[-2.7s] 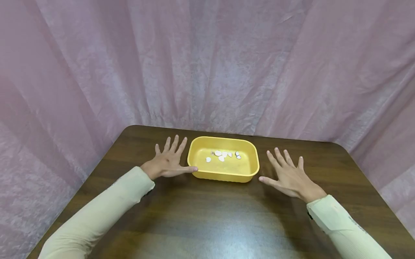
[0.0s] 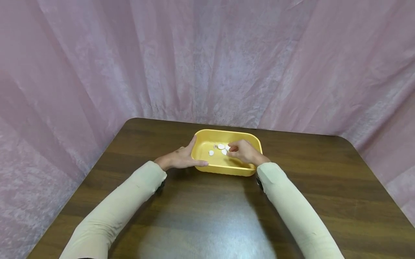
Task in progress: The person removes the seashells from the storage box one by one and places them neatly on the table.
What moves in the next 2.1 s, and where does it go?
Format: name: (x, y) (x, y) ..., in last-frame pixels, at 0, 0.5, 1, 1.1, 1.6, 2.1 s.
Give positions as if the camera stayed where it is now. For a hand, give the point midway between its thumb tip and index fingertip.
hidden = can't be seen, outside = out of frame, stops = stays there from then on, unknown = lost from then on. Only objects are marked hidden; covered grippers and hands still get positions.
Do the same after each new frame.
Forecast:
right hand: (226, 150) (223, 151) (222, 155) stops

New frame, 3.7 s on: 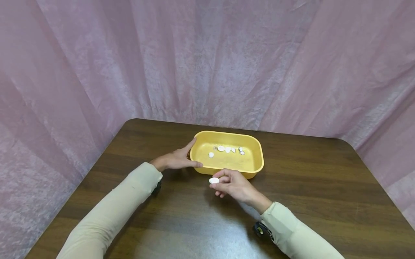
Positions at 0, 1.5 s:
white seashell: (214, 181) (207, 189)
right hand: (210, 183) (205, 190)

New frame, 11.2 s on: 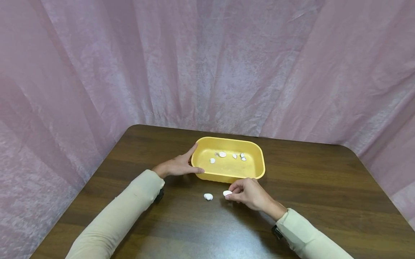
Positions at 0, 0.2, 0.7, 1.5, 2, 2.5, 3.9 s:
right hand: (225, 197) (225, 197) (225, 199) (226, 200) (226, 201) (226, 201) (226, 160)

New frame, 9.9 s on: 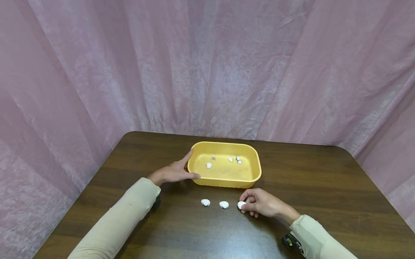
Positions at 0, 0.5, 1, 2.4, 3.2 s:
right hand: (238, 205) (237, 206) (236, 206) (233, 197) (224, 173)

